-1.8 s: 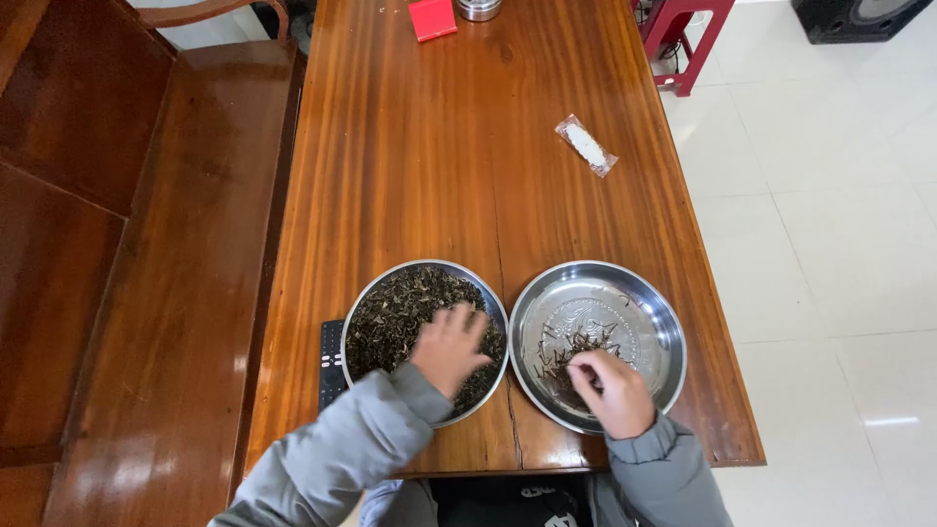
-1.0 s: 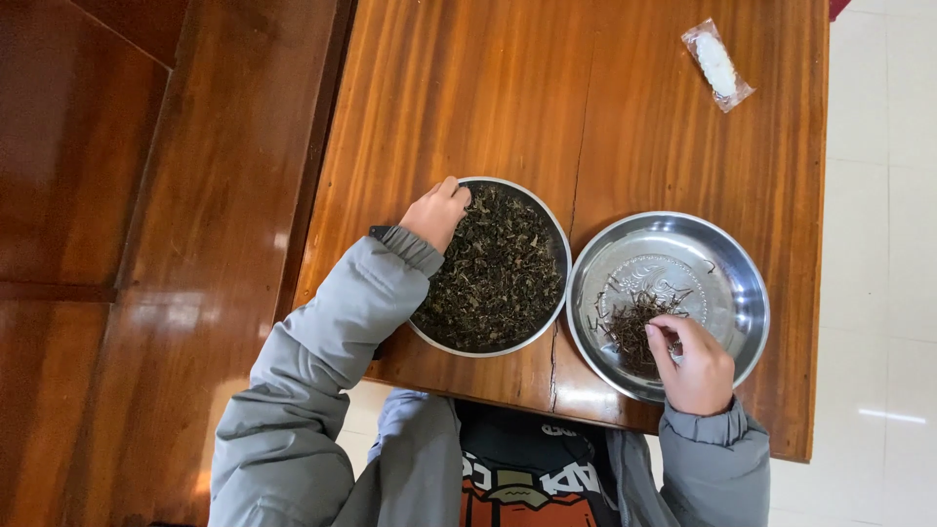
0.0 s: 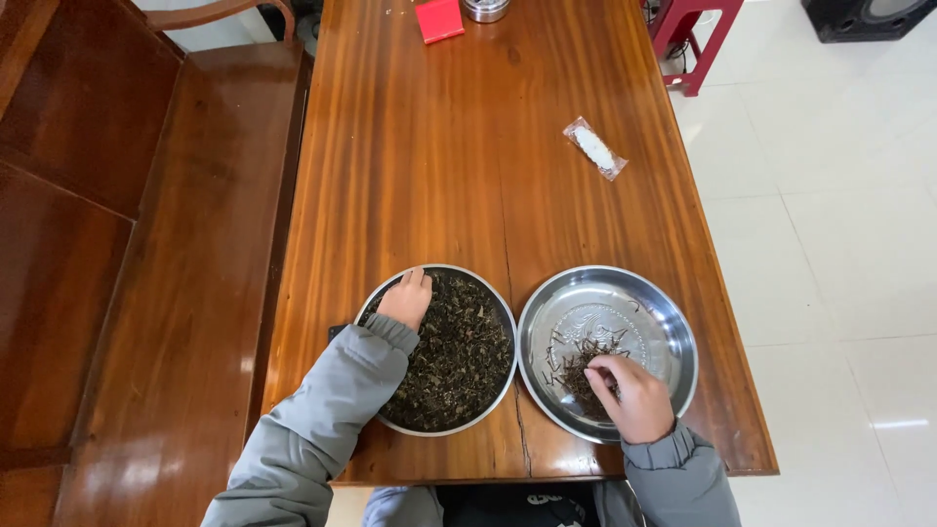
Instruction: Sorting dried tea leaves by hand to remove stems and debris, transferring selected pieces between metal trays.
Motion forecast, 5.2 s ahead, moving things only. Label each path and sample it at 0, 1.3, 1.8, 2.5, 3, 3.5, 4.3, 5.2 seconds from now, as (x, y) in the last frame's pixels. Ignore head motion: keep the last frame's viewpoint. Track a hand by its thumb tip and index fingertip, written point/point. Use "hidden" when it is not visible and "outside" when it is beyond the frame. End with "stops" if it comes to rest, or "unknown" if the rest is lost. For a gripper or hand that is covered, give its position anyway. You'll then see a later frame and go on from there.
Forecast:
dried tea stem: hidden (443, 324) (530, 375) (554, 383) (583, 393) (585, 403) hidden hidden
left hand: (415, 293)/(422, 283) (438, 319)/(439, 325) (523, 384)/(529, 374) (549, 392)/(549, 395) (579, 403)/(579, 406) (580, 413)/(580, 410) (429, 325)/(389, 295) (460, 314)/(428, 276)
right hand: (587, 375)/(592, 362) (569, 377)/(571, 371) (542, 387)/(544, 378) (558, 390)/(557, 389) (579, 401)/(575, 397) (587, 404)/(593, 403) (591, 372)/(593, 360) (579, 377)/(583, 363)

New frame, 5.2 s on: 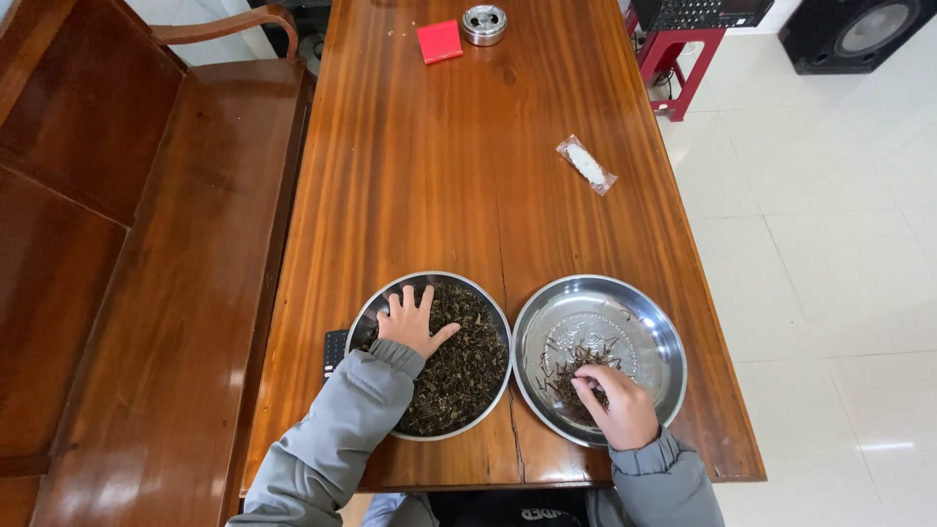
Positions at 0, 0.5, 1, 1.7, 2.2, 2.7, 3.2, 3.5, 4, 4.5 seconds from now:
left hand: (458, 323)/(427, 286) (466, 333)/(434, 292) (449, 339)/(441, 311) (417, 309)/(423, 299) (435, 334)/(425, 336) (437, 351)/(429, 338) (426, 370)/(421, 350) (427, 359)/(420, 357) (432, 358)/(421, 357) (426, 368)/(421, 355)

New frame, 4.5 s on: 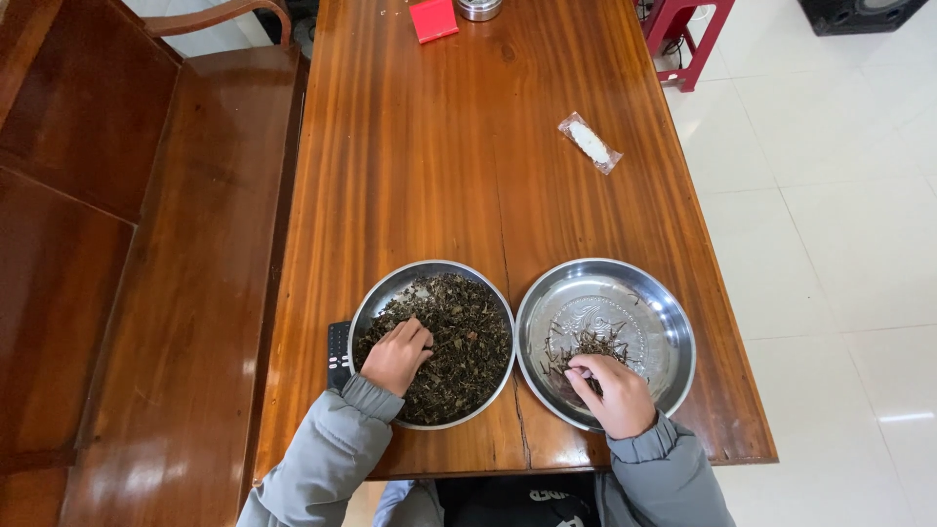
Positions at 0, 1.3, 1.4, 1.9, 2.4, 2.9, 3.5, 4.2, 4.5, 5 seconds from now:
dried tea stem: hidden hidden (435, 327) (445, 326) (524, 382) (529, 382) (591, 361) hidden hidden hidden
left hand: (432, 355)/(426, 344) (430, 332)/(430, 336) (430, 331)/(433, 330) (444, 328)/(443, 326) (521, 380)/(519, 377) (521, 377)/(520, 376) (447, 332)/(439, 298) (432, 333)/(442, 327) (449, 327)/(440, 323) (459, 326)/(443, 323)
right hand: (569, 375)/(573, 362) (565, 377)/(568, 363) (564, 377)/(569, 363) (547, 379)/(553, 371) (522, 392)/(532, 383) (534, 384)/(539, 387) (589, 363)/(595, 359) (581, 369)/(589, 361) stops

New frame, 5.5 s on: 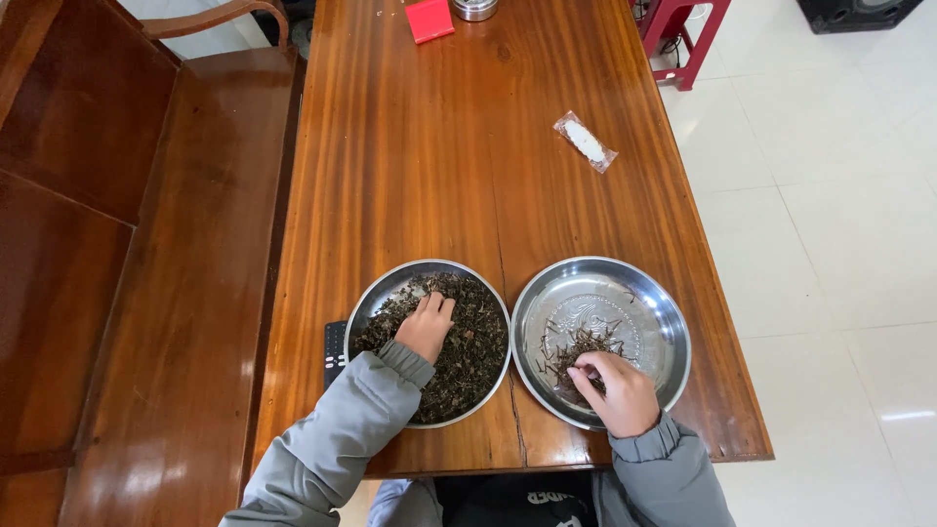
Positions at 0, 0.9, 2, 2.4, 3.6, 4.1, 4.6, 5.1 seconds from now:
left hand: (448, 322)/(447, 306) (453, 306)/(440, 299) (422, 317)/(442, 304) (435, 296)/(425, 299) (453, 307)/(447, 303) (451, 305)/(446, 305) (450, 336)/(438, 331) (436, 307)/(426, 310)

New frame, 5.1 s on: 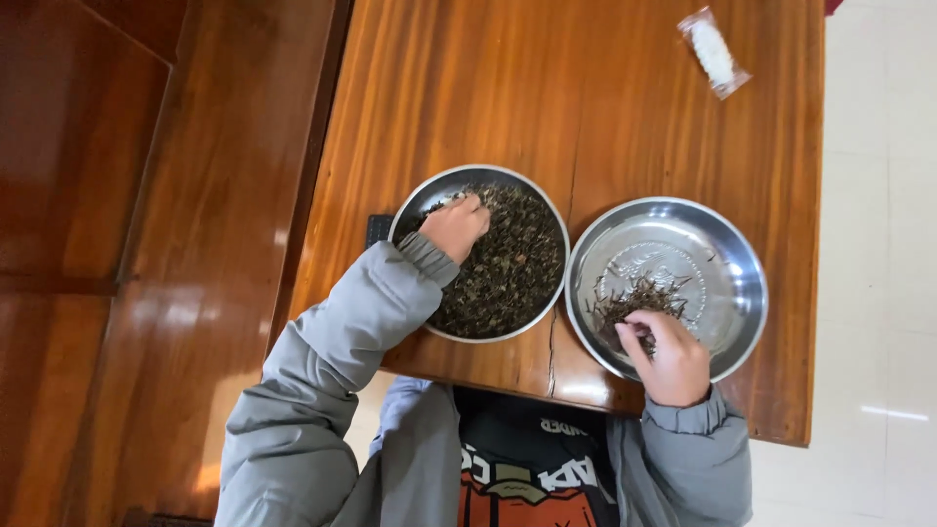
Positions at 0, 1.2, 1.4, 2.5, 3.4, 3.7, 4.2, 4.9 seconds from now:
dried tea stem: hidden (513, 225) (530, 252) (650, 319) hidden hidden hidden hidden
dried tea stem: hidden hidden hidden hidden hidden (475, 239) (568, 311) (651, 306)
left hand: (492, 222)/(480, 222) (506, 240)/(509, 230) (517, 272)/(521, 267) (497, 271)/(489, 280) (483, 253)/(474, 252) (476, 247)/(469, 245) (567, 313)/(562, 320) (483, 270)/(471, 252)
right hand: (621, 325)/(627, 322) (617, 325)/(623, 322) (605, 328)/(615, 323) (650, 319)/(652, 317) (644, 317)/(650, 314) (637, 316)/(638, 314) (590, 331)/(591, 322) (650, 317)/(653, 304)

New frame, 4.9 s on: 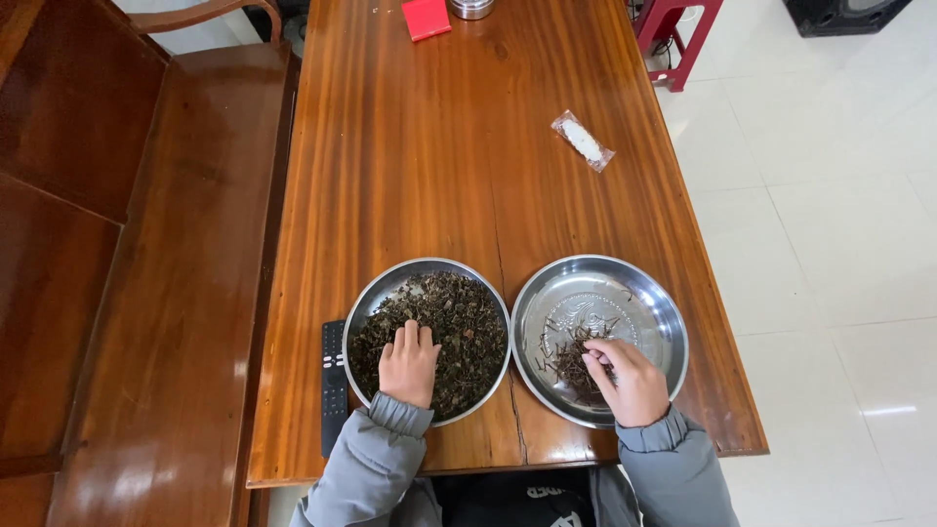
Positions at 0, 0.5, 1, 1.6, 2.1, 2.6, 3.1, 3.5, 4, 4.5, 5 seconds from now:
dried tea stem: hidden hidden hidden hidden hidden (476, 356) (529, 385) (576, 360) hidden hidden hidden
left hand: (439, 350)/(424, 335) (442, 360)/(431, 344) (428, 354)/(425, 342) (428, 342)/(427, 345) (437, 346)/(431, 347) (468, 363)/(480, 359) (524, 388)/(526, 386) (447, 362)/(421, 337) (437, 368)/(423, 333) (433, 358)/(430, 336) (416, 380)/(403, 352)
right hand: (587, 358)/(587, 345) (574, 365)/(577, 351) (571, 366)/(572, 353) (569, 368)/(570, 355) (567, 370)/(569, 356) (557, 377)/(559, 364) (532, 391)/(534, 388) (577, 368)/(580, 362) (580, 365)/(583, 353) (577, 366)/(580, 354) (574, 368)/(576, 356)

